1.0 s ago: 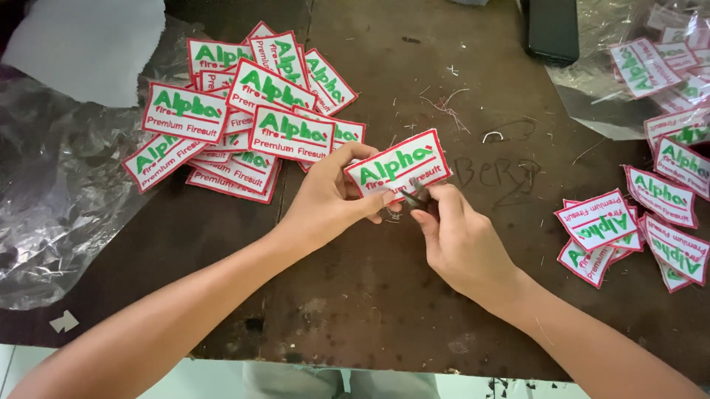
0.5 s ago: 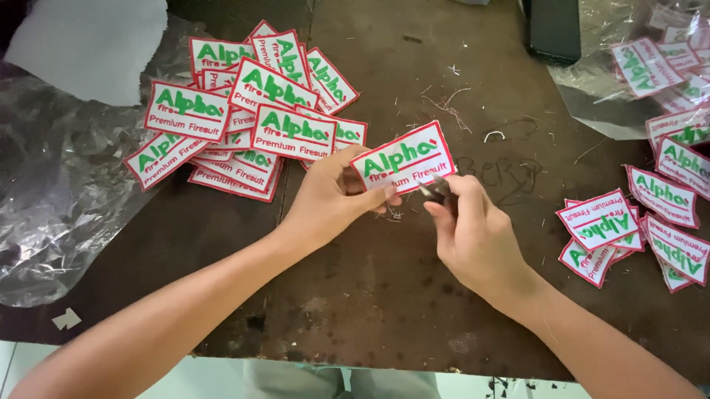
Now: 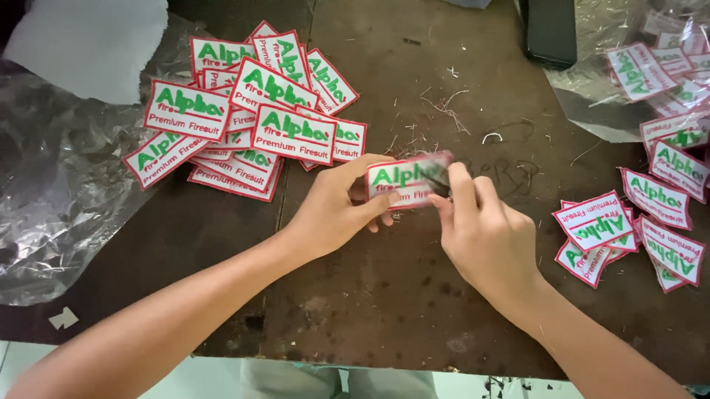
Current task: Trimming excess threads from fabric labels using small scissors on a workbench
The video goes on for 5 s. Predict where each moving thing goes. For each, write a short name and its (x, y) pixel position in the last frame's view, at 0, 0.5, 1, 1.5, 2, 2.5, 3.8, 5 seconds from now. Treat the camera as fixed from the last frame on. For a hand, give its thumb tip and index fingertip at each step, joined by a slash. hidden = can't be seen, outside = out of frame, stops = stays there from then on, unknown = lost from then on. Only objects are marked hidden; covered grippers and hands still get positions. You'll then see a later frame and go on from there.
small dark thread snips: (438, 178) (438, 185) (447, 171) (444, 197) (426, 193) (434, 188) (445, 183) (428, 199)
left hand: (393, 198)/(400, 167) (394, 192)/(400, 169) (392, 194)/(402, 169) (388, 184)/(397, 169) (391, 186)/(399, 181) (390, 195)/(392, 181) (380, 188)/(390, 185) (397, 194)/(403, 188)
right hand: (432, 195)/(459, 166) (435, 199)/(454, 179) (447, 191)/(456, 172) (429, 214)/(459, 186) (421, 204)/(432, 192) (427, 199)/(439, 188) (431, 205)/(456, 179) (419, 213)/(438, 202)

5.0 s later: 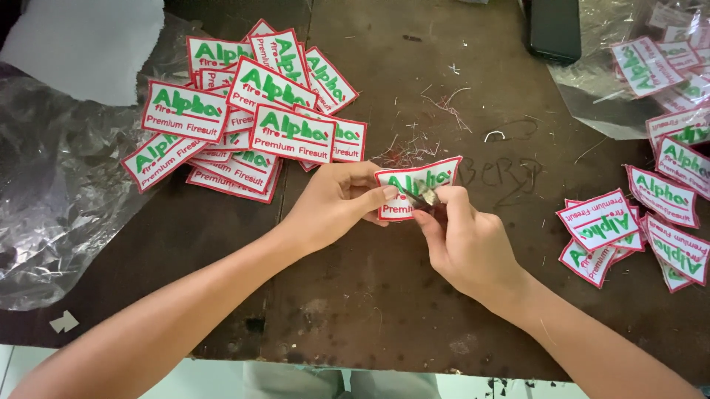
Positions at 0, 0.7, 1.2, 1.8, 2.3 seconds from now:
small dark thread snips: (428, 199) (412, 222) (421, 195) (428, 200) (423, 200)
left hand: (397, 195)/(402, 188) (390, 181)/(395, 174) (391, 184)/(399, 179) (393, 184)/(404, 177) (392, 189)/(400, 165)
right hand: (419, 214)/(438, 202) (410, 242)/(428, 219) (417, 213)/(435, 205) (425, 212)/(440, 204) (415, 209)/(438, 199)

